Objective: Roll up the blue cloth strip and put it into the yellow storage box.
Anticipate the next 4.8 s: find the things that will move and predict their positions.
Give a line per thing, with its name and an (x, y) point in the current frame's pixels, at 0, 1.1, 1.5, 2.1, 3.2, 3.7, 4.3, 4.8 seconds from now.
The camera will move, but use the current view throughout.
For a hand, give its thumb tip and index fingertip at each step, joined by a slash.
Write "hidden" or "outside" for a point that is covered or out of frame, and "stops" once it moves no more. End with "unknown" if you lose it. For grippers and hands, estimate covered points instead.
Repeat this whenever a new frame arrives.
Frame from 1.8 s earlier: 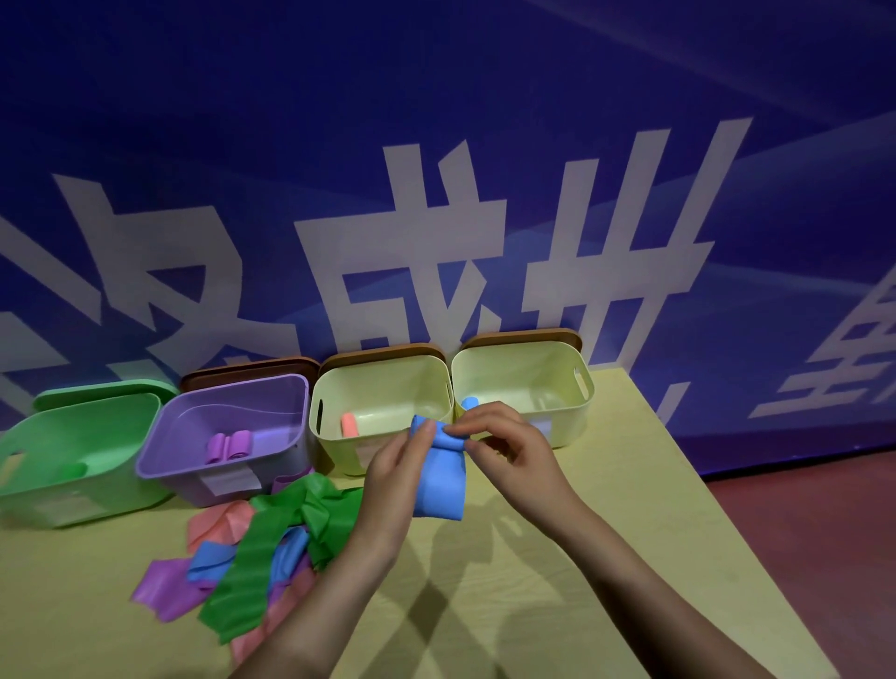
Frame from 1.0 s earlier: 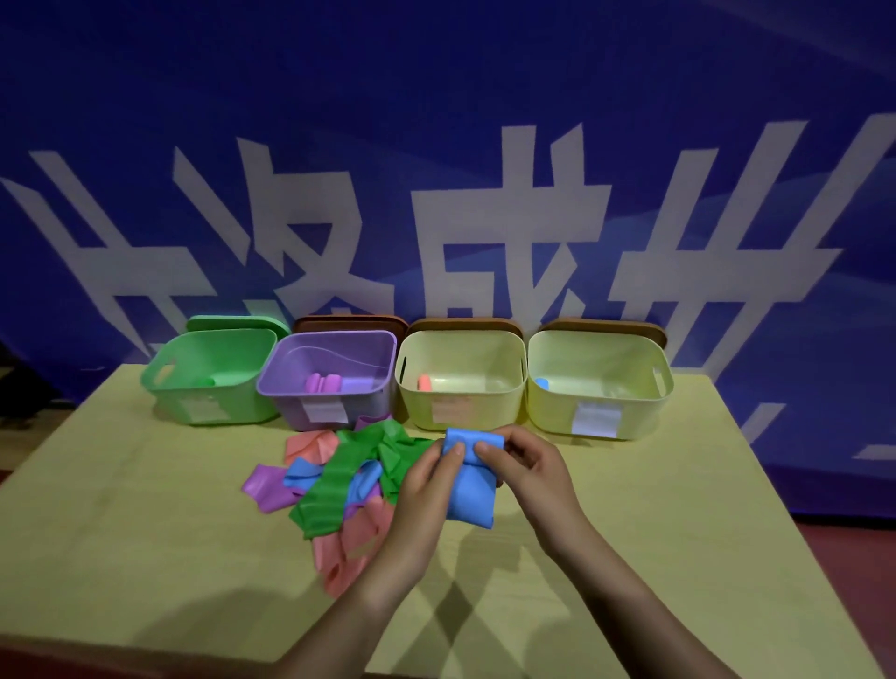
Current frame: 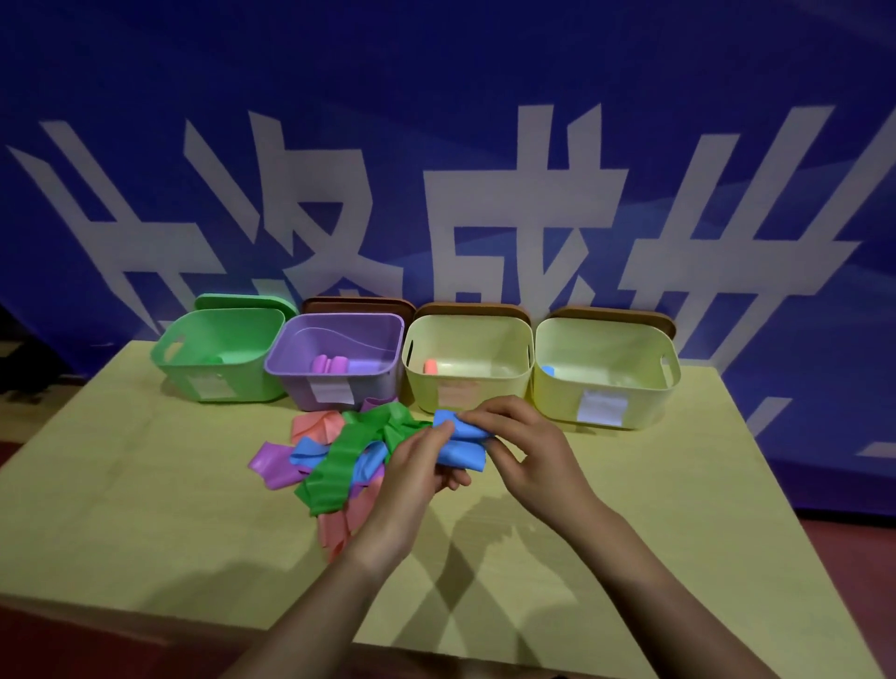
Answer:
blue cloth strip: (462, 441) (522, 362) (531, 368) (527, 366) (566, 340) (605, 313) (565, 373) (560, 376)
left hand: (448, 428)/(470, 438) (516, 355)/(528, 363) (522, 371)/(531, 368) (517, 371)/(528, 364) (552, 350)/(559, 346) (552, 334)/(553, 331) (536, 347)/(532, 336) (535, 347)/(532, 337)
right hand: (486, 429)/(461, 409) (537, 373)/(524, 350) (539, 380)/(531, 367) (529, 376)/(530, 368) (567, 349)/(556, 345) (607, 325)/(606, 324) (570, 369)/(573, 376) (568, 375)/(572, 377)

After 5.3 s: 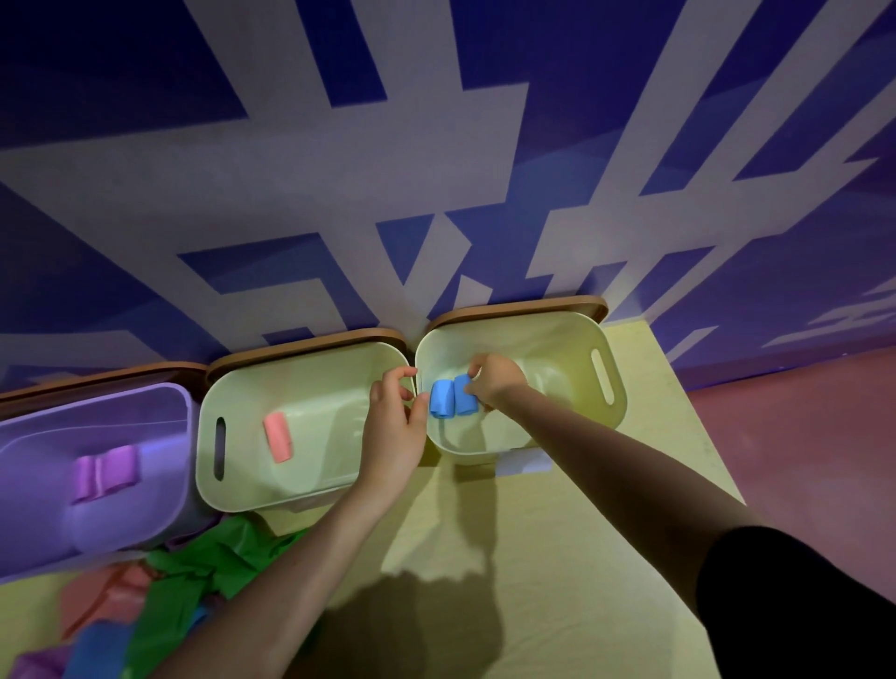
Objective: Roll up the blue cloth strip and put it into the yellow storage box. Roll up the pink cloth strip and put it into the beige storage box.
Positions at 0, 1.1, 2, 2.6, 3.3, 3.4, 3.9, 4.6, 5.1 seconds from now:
left hand: (420, 391)/(413, 369) (422, 390)/(414, 367) (422, 390)/(415, 368) (423, 388)/(413, 364) (175, 670)/(188, 646) outside outside (139, 665)/(162, 653) outside
right hand: (476, 388)/(474, 384) (483, 396)/(482, 394) (481, 392)/(482, 396) (482, 379)/(491, 390) (342, 625)/(342, 636) (308, 665)/outside outside outside (310, 654)/(302, 673)

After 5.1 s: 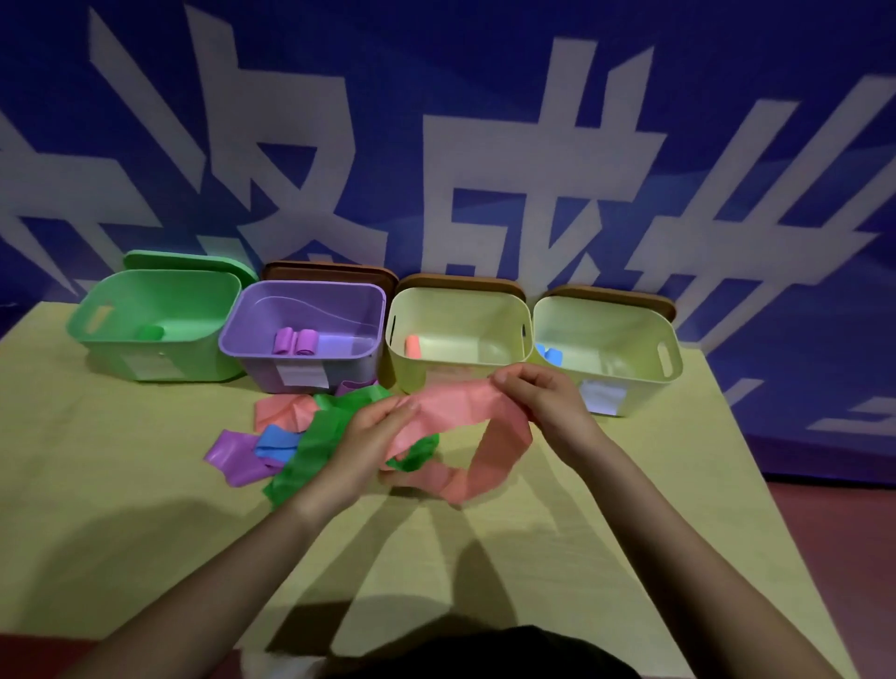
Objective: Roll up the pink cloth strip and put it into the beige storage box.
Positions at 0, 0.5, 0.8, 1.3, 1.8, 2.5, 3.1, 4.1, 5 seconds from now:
pink cloth strip: (469, 427) (500, 422) (475, 451) (480, 444) (491, 459) (497, 453) (477, 400) (461, 332) (515, 348)
left hand: (413, 403)/(429, 406) (427, 384)/(444, 387) (460, 400)/(475, 410) (475, 390)/(487, 404) (451, 384)/(478, 401) (474, 402)/(485, 403) (455, 329)/(471, 333) (380, 237)/(405, 229) (504, 280)/(543, 288)
right hand: (493, 377)/(489, 382) (500, 401)/(504, 394) (494, 388)/(497, 388) (505, 372)/(504, 375) (484, 408)/(469, 411) (494, 384)/(495, 393) (482, 378)/(493, 377) (522, 415)/(526, 427) (523, 356)/(500, 354)

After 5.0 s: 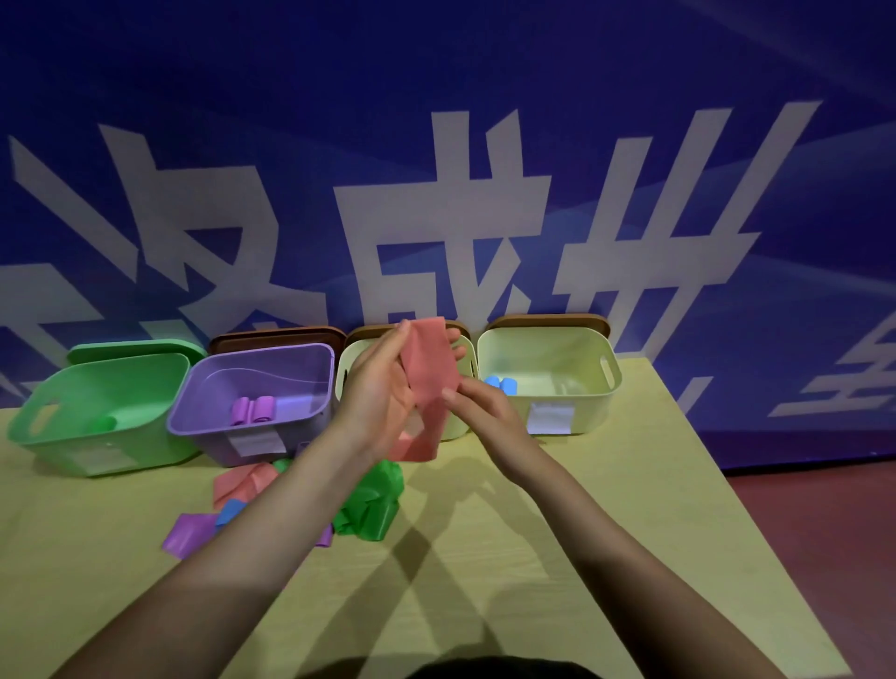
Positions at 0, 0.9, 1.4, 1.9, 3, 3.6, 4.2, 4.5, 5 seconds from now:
pink cloth strip: (427, 385) (373, 412) (326, 430) (338, 423) (416, 463) (413, 448) (436, 449) (430, 464) (430, 456)
left hand: (409, 324)/(446, 326) (263, 323)/(299, 307) (205, 347)/(212, 347) (303, 359)/(336, 351) (400, 392)/(429, 397) (414, 391)/(439, 394) (432, 395)/(450, 402) (420, 408)/(447, 405) (418, 395)/(444, 405)
right hand: (439, 392)/(424, 393) (418, 468)/(431, 483) (432, 477)/(435, 501) (434, 445)/(421, 448) (437, 396)/(416, 391) (421, 397)/(420, 390) (442, 395)/(437, 387) (442, 405)/(427, 394) (446, 390)/(434, 385)

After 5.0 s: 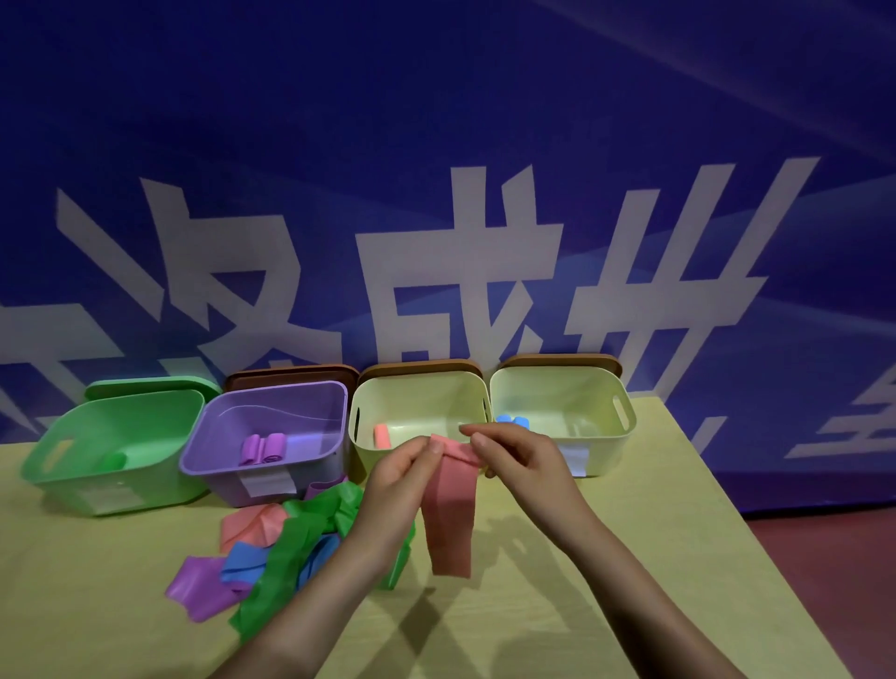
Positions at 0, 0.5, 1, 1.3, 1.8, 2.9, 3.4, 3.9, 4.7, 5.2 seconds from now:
pink cloth strip: (451, 504) (444, 522) (439, 519) (437, 522) (446, 506) (444, 510) (452, 509) (451, 501) (451, 486) (451, 493)
left hand: (438, 440)/(464, 451) (441, 454)/(457, 466) (438, 462)/(453, 462) (429, 463)/(451, 461) (440, 455)/(461, 455) (440, 456)/(463, 453) (443, 440)/(474, 450) (443, 445)/(469, 453) (453, 455)/(465, 451) (439, 432)/(471, 451)
right hand: (467, 436)/(455, 431) (449, 461)/(457, 468) (439, 455)/(442, 460) (443, 457)/(445, 461) (460, 457)/(452, 450) (454, 444)/(441, 435) (467, 451)/(441, 441) (460, 456)/(452, 455) (460, 434)/(460, 433) (465, 460)/(455, 445)

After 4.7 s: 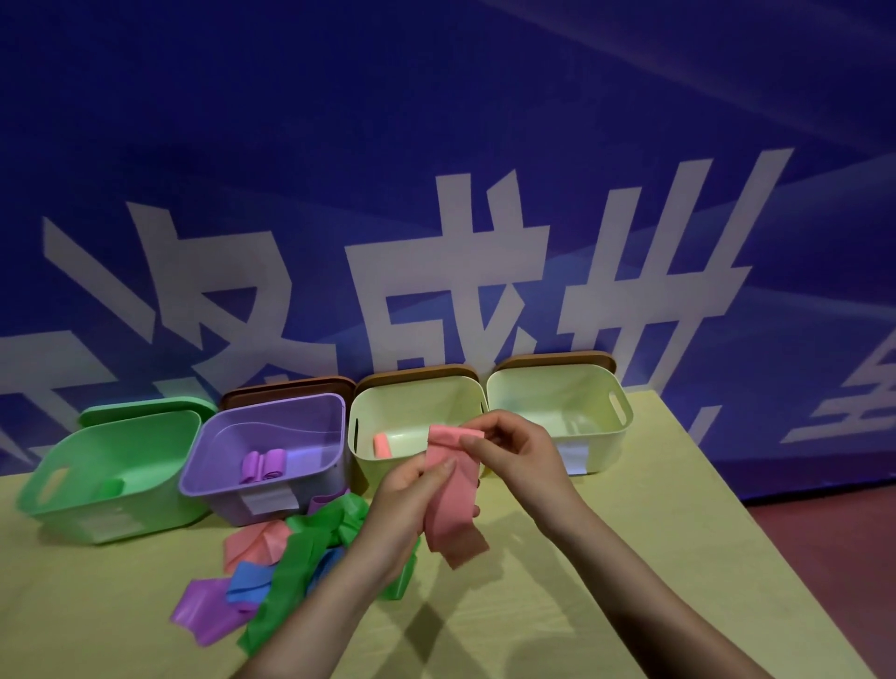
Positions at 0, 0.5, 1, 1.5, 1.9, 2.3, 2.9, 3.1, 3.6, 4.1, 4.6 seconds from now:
pink cloth strip: (454, 491) (454, 499) (456, 508) (457, 517) (455, 495) (442, 492) (449, 494) (449, 491) (449, 507) stops
left hand: (453, 460)/(466, 455) (439, 438)/(471, 455) (442, 455)/(462, 456) (442, 454)/(468, 466) (439, 457)/(475, 465) (434, 465)/(454, 457) (441, 453)/(463, 453) (439, 442)/(463, 441) (443, 463)/(472, 461) (425, 458)/(457, 462) (432, 475)/(455, 467)
right hand: (459, 439)/(459, 438) (466, 464)/(455, 450) (461, 463)/(450, 454) (454, 459)/(450, 454) (448, 447)/(446, 450) (449, 453)/(439, 447) (459, 455)/(444, 452) (455, 455)/(444, 443) (447, 465)/(452, 473) (444, 458)/(441, 457) (462, 456)/(440, 444)

